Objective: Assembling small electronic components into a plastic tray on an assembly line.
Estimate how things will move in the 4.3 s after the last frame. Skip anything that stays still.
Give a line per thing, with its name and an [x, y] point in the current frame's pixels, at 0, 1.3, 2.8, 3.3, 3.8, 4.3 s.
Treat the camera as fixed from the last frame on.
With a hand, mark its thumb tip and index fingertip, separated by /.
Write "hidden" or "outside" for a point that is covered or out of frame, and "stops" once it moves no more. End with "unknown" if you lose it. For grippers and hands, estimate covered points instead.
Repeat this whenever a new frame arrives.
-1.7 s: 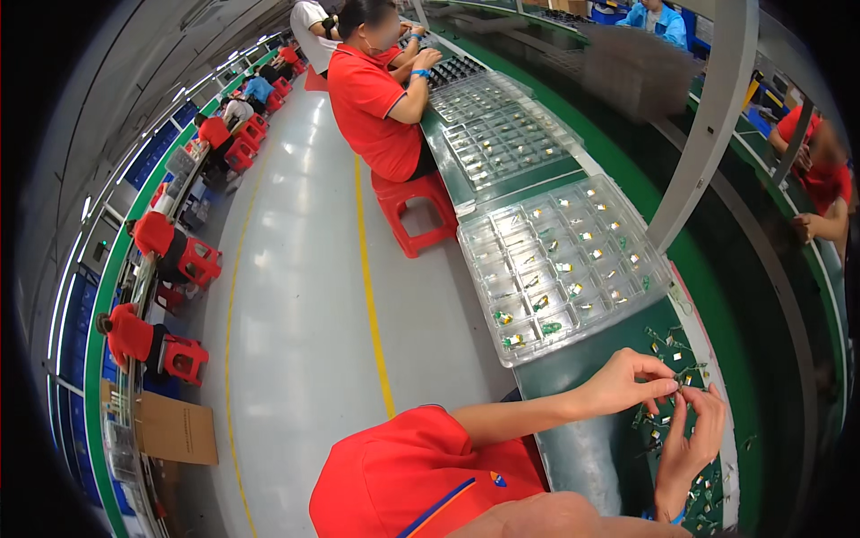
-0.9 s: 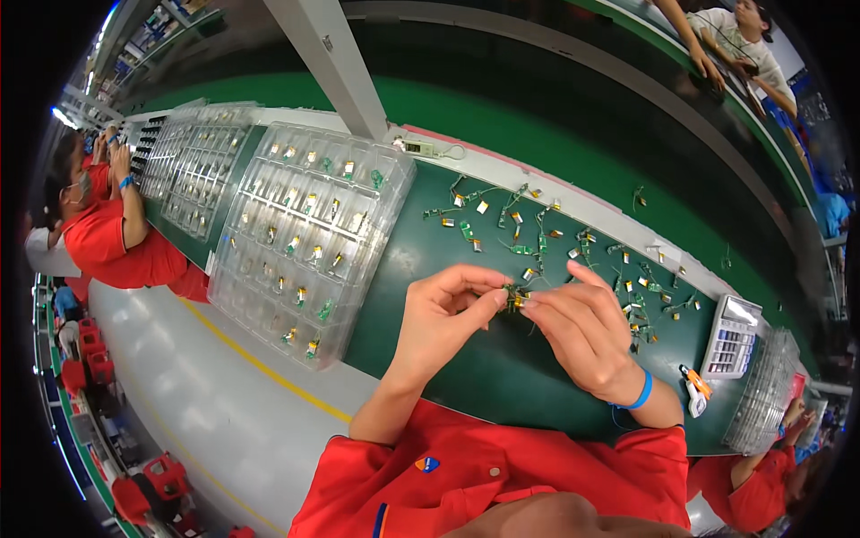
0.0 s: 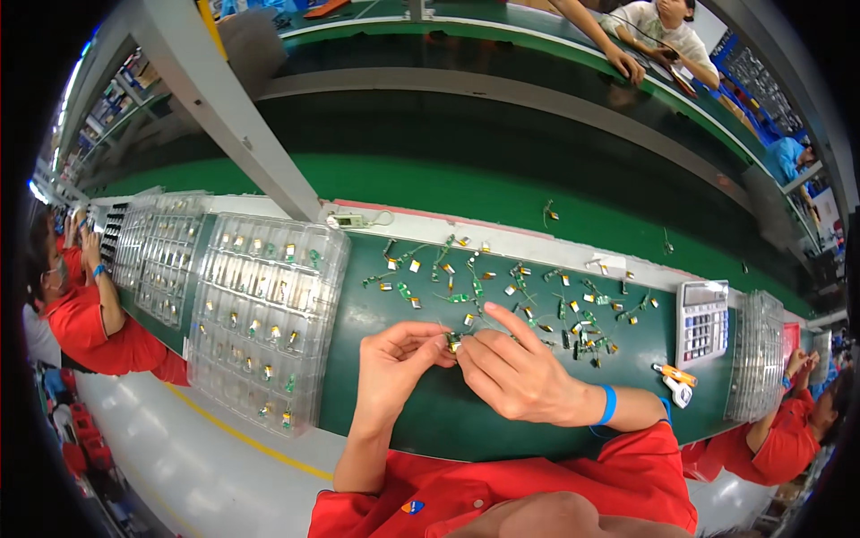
small green circuit board with battery: [453, 343] [464, 325] stops
left hand: [438, 339]/[443, 330] [452, 322]/[455, 312] [452, 325]/[452, 317] stops
right hand: [478, 367]/[472, 353] [490, 348]/[480, 334] [485, 352]/[481, 341] [496, 341]/[485, 333] [492, 343]/[477, 338] [486, 351]/[472, 344]

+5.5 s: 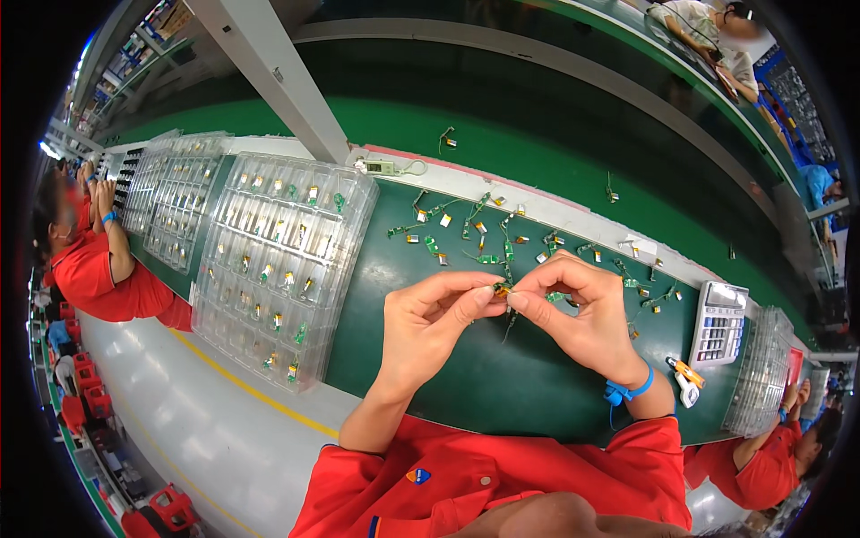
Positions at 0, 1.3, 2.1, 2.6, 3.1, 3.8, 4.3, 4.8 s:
small green circuit board with battery: [503, 291] [507, 295] [496, 322] [495, 334] [494, 326] [497, 306] [495, 308] [489, 331]
left hand: [488, 295]/[492, 280] [488, 300]/[476, 291] [479, 331]/[472, 320] [478, 341]/[467, 331] [481, 335]/[482, 324] [473, 319]/[476, 300] [483, 319]/[484, 294] [480, 335]/[475, 324]
right hand: [517, 303]/[523, 297] [502, 308]/[521, 289] [494, 340]/[506, 311] [499, 351]/[505, 325] [500, 341]/[507, 314] [506, 327]/[515, 296] [503, 316]/[502, 304] [494, 332]/[485, 327]

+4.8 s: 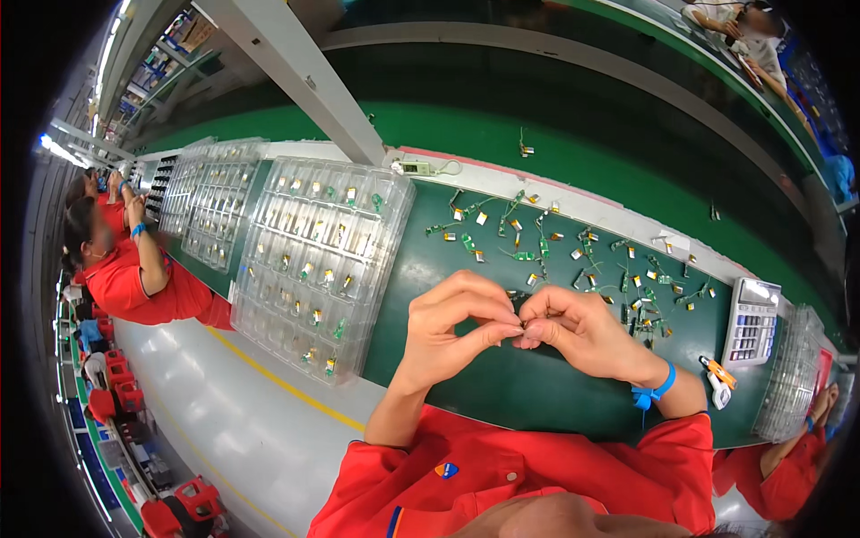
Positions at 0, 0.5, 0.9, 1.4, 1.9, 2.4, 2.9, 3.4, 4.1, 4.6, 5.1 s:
small green circuit board with battery: [523, 325] [514, 330] [504, 335] [506, 332] [509, 331] [287, 346] stops
small green circuit board with battery: [459, 122] [459, 122] [459, 122] [459, 122] [459, 122] [459, 122] [324, 123] [338, 109] [384, 184] [435, 267] [429, 268]
small green circuit board with battery: [524, 148] [524, 148] [524, 148] [524, 148] [524, 148] [524, 148] [447, 135] hidden hidden [494, 298] hidden
small green circuit board with battery: [714, 213] [714, 213] [714, 213] [714, 213] [714, 213] [714, 213] [714, 213] [714, 213] [714, 213] [638, 170] [591, 195]
left hand: [514, 329]/[510, 319] [458, 320]/[454, 309] [500, 345]/[501, 313] [496, 337]/[494, 301] [482, 341]/[476, 333] [279, 338]/[268, 335] [319, 130]/[309, 123] [329, 126]/[326, 122] [326, 296]/[330, 286] [424, 274]/[427, 257] [520, 264]/[523, 245]
right hand: [528, 326]/[519, 321] [520, 335]/[515, 331] [515, 337]/[506, 325] [528, 313]/[502, 318] [521, 330]/[507, 320] [538, 232]/[532, 224] [461, 146]/[452, 130] [465, 144]/[458, 136] [511, 309]/[497, 299] [642, 173]/[650, 173] [609, 191]/[609, 185]

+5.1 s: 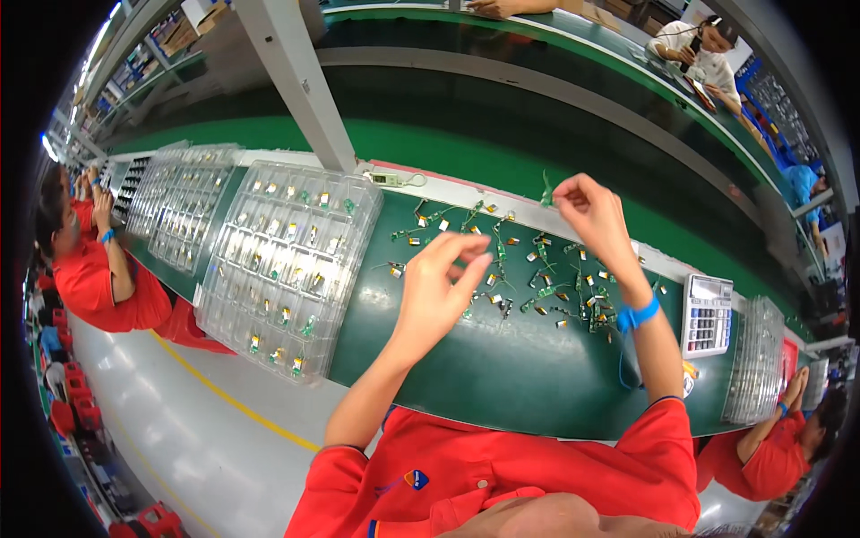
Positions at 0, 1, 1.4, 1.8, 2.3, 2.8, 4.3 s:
small green circuit board with battery: [548, 196] [514, 260] [511, 263] [511, 257] [515, 256] [519, 255] [528, 255]
left hand: [485, 260]/[487, 243] [504, 277]/[511, 258] [498, 277]/[510, 253] [498, 272]/[503, 251] [498, 269]/[505, 256] [499, 266]/[506, 256] [497, 277]/[495, 267]
right hand: [564, 200]/[564, 195] [535, 275]/[540, 259] [524, 289]/[519, 268] [531, 286]/[531, 267] [532, 279]/[534, 267] [524, 275]/[527, 272] [517, 286]/[527, 265]

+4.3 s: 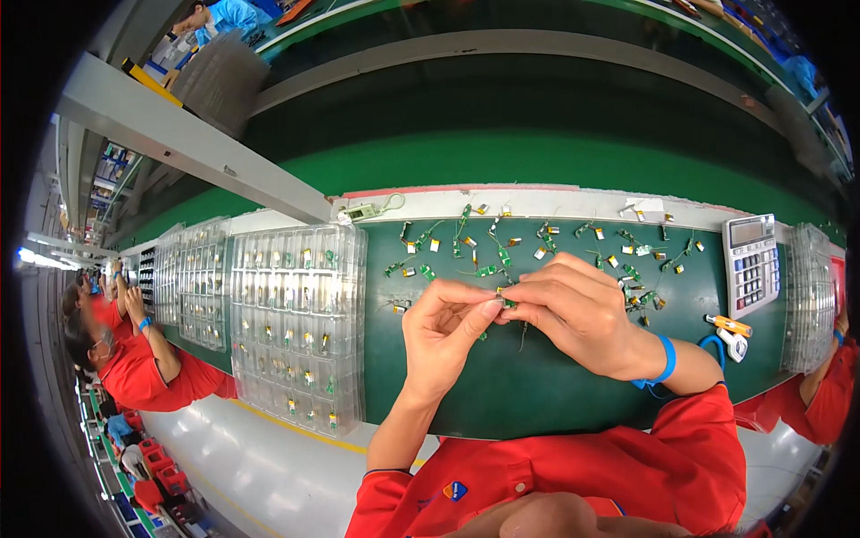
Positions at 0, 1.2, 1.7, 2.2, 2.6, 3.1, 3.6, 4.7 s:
small green circuit board with battery: [505, 297] [516, 303] [538, 333] [550, 358] [525, 317] [518, 312] [525, 325] [528, 314]
left hand: [491, 308]/[486, 297] [511, 313]/[509, 298] [520, 339]/[521, 320] [529, 352]/[528, 339] [513, 329]/[514, 313] [512, 326]/[507, 311] [517, 341]/[510, 333] [511, 331]/[507, 323]
right hand: [516, 313]/[519, 292] [526, 308]/[522, 285] [510, 345]/[480, 307] [516, 358]/[483, 332] [513, 335]/[509, 303] [516, 329]/[515, 301] [520, 339]/[517, 323] [519, 329]/[496, 318]

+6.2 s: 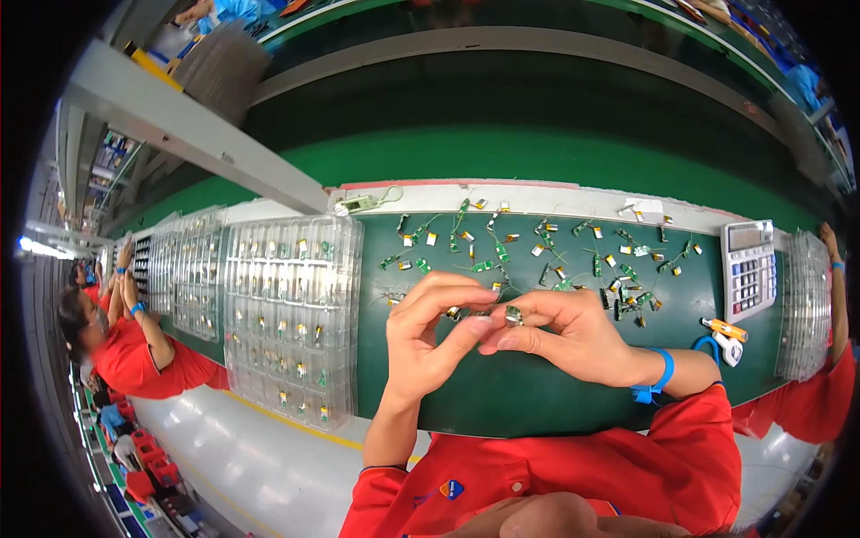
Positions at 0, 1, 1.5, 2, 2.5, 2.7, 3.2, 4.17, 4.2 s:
small green circuit board with battery: [512, 315] [262, 397] [264, 390] stops
small green circuit board with battery: hidden hidden [500, 321] [477, 309] [493, 322] [507, 319] [504, 318] [515, 309] [515, 310]
left hand: [487, 320]/[489, 295] [262, 388]/[258, 386] [391, 297]/[393, 287] [458, 317]/[460, 300] [455, 330]/[458, 309] [471, 338]/[468, 301] [492, 323]/[497, 306] [496, 315]/[500, 299] [496, 316]/[500, 300]
right hand: [507, 341]/[492, 324] [509, 352]/[494, 329] [516, 359]/[503, 341] [512, 329]/[480, 318] [525, 334]/[517, 331] [524, 328]/[521, 319] [518, 326]/[517, 319] [529, 322]/[538, 306] [528, 323]/[537, 307]

